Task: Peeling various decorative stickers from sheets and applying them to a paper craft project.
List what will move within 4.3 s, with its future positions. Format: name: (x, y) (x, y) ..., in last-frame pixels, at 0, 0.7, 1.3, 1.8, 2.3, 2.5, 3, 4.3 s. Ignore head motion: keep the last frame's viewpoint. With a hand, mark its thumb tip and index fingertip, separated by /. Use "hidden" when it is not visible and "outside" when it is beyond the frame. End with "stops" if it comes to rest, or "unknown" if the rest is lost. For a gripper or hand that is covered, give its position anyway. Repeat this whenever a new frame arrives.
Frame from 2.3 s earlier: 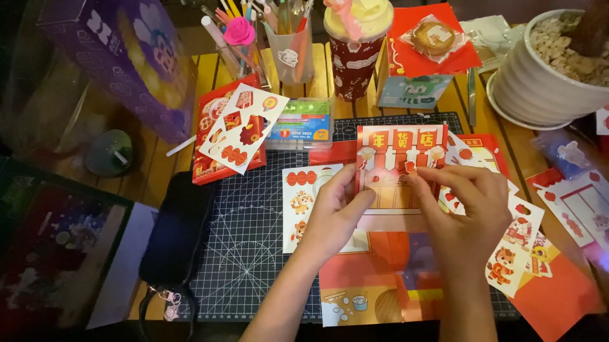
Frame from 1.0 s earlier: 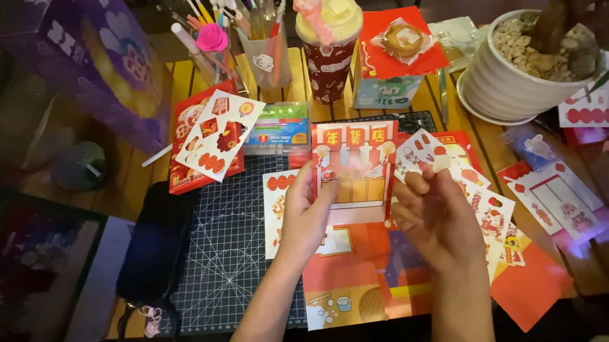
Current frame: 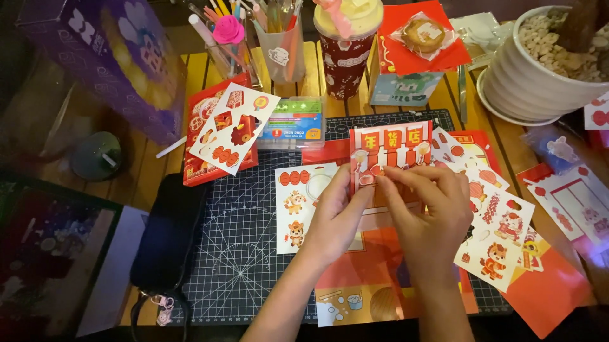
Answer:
paper shop-front card with striped awning: (391, 174) (385, 176) (385, 177) (382, 178) (385, 180) (386, 185) (376, 181) (374, 171)
left hand: (370, 186)/(380, 163) (361, 175)/(370, 172) (362, 177)/(371, 173) (359, 172)/(362, 177) (360, 174)/(366, 173) (360, 174)/(368, 159) (358, 177)/(358, 156) (355, 165)/(360, 158)
right hand: (383, 175)/(388, 169) (378, 178)/(380, 171) (383, 175)/(381, 169) (448, 163)/(451, 154) (440, 166)/(433, 154) (433, 168)/(426, 152) (408, 173)/(396, 168) (405, 168)/(388, 170)

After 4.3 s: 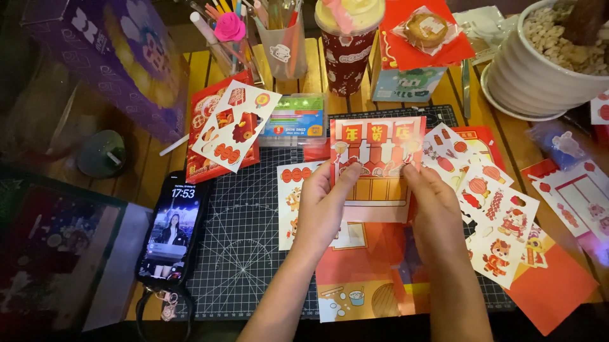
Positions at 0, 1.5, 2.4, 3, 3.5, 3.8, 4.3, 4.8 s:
paper shop-front card with striped awning: (376, 169) (377, 90) (383, 90) stops
sticker sheet with horses and red diamond: (292, 204) (292, 204) (292, 204) (292, 204) (292, 204) (328, 214) stops
sticker sheet with firecrackers and costumed animals: (495, 226) (495, 226) (495, 226) (495, 226) (495, 226) (468, 238) (495, 232) (495, 232)
left hand: (357, 163)/(362, 156) (357, 113)/(350, 90) (358, 194)/(367, 147) (371, 155)/(381, 134) (377, 152)/(382, 128) (333, 199)/(330, 158) (337, 241)/(312, 168) (333, 204)/(321, 175)
right hand: (408, 166)/(390, 168) (458, 135)/(438, 126) (384, 165)/(387, 145) (387, 159)/(395, 137) (395, 170)/(391, 156) (460, 180)/(461, 155) (567, 205)/(572, 176) unknown

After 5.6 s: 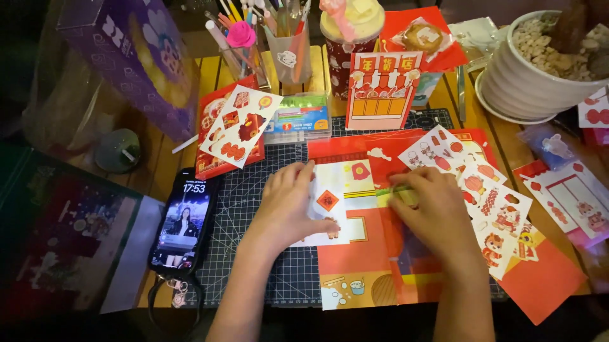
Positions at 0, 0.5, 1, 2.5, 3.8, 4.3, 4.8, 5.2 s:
sticker sheet with horses and red diamond: (319, 204) (301, 204) (294, 203) (341, 178) (326, 169) (323, 174) (313, 175) (308, 178)
small roll of tape: (403, 194) (370, 184) hidden hidden hidden (422, 180) (394, 171) (384, 170)
left hand: (337, 233)/(311, 167) (317, 232)/(287, 167) (310, 226)/(274, 160) (322, 186)/(327, 170) (305, 189)/(308, 170) (306, 198)/(303, 168) (311, 198)/(296, 168) (309, 196)/(288, 164)
right hand: (392, 200)/(393, 181) (360, 185)/(360, 170) (379, 184)/(378, 164) (361, 182)/(358, 163) (393, 208)/(392, 187) (453, 207)/(469, 182) (391, 183)/(398, 181) (473, 202)/(508, 177)

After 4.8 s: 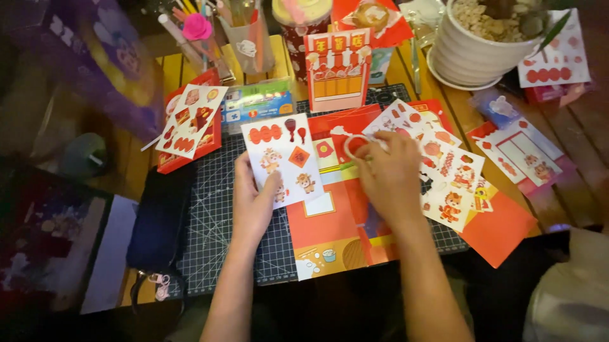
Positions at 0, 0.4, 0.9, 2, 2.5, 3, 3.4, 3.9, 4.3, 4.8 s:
sticker sheet with horses and red diamond: (283, 161) (287, 160) (289, 160) (264, 153) (233, 161) (265, 168) (275, 170) (279, 171) stops
sticker sheet with firecrackers and costumed animals: (450, 185) (450, 185) (439, 180) (391, 135) (299, 152) (307, 166) stops
sticker sheet with vases and lanterns: (404, 127) (404, 127) (404, 127) (404, 127) (404, 127) (404, 127) (404, 127) (404, 127) (404, 127) (400, 141)
left hand: (280, 180)/(263, 153) (277, 178)/(255, 150) (276, 174)/(257, 150) (262, 172)/(242, 144) (232, 179)/(207, 149) (253, 175)/(231, 154) (256, 179)/(228, 156) (258, 183)/(228, 158) stops
right hand: (357, 160)/(362, 157) (430, 167)/(459, 140) (433, 185)/(474, 159) (412, 133)/(417, 117) (333, 146)/(342, 113) (461, 211)/(487, 186) (466, 210)/(480, 171) (473, 204)/(488, 185) (473, 193)/(480, 166) (402, 171)/(417, 142)

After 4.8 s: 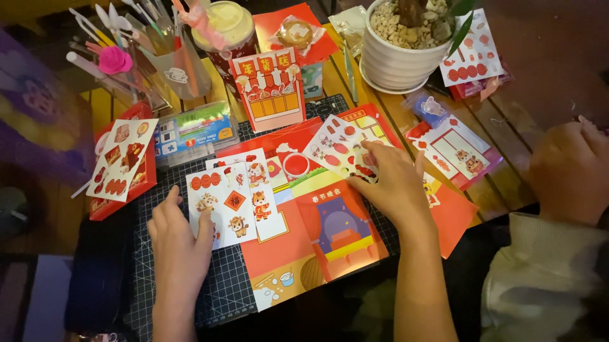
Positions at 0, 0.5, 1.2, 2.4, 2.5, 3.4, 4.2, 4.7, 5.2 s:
sticker sheet with horses and red diamond: (222, 205) (194, 212) stops
sticker sheet with vases and lanterns: (346, 149) (342, 145) (246, 154) (212, 170) (217, 171) (296, 195) (298, 203) (269, 201) (258, 216)
left hand: (206, 212)/(176, 191) (226, 207)/(214, 183) (250, 189)/(254, 175) (198, 192)/(198, 179) (201, 193)/(202, 179) (279, 214)/(279, 200) (283, 211)/(284, 211) (255, 213)/(253, 197) (243, 227)/(239, 205)
right hand: (350, 179)/(361, 148) (355, 162)/(363, 142) (275, 194)/(276, 177) (365, 206)/(358, 191) (361, 210)/(357, 192) (336, 192)/(333, 174) (386, 198)/(380, 192) (375, 223)/(361, 210) (356, 219)/(338, 205)

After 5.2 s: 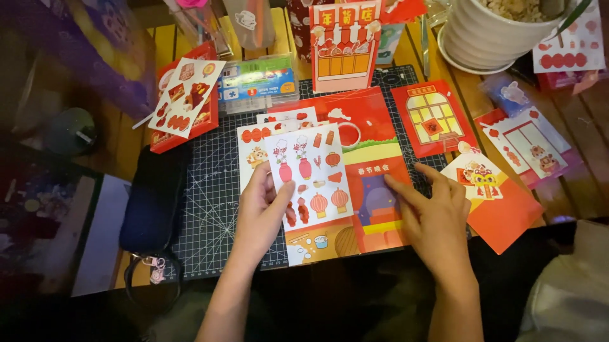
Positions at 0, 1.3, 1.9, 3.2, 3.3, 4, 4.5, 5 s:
red card with yellow arched window: (433, 118) (406, 105) (398, 123) (397, 125) (397, 125) (396, 123) (400, 118) (398, 113)
small red paper cutout: (450, 142) hidden hidden (457, 108) (456, 108) (455, 107) (457, 103) (435, 111)
left hand: (291, 184)/(288, 163) (303, 179)/(301, 160) (298, 178)/(296, 157) (300, 177)/(300, 166) stops
right hand: (402, 198)/(386, 181) (396, 123)/(403, 126) (416, 140)/(440, 125) (459, 111)/(457, 112) (460, 112)/(457, 111) (381, 141)/(435, 113) (382, 139)/(438, 117) (421, 113)/(430, 110)

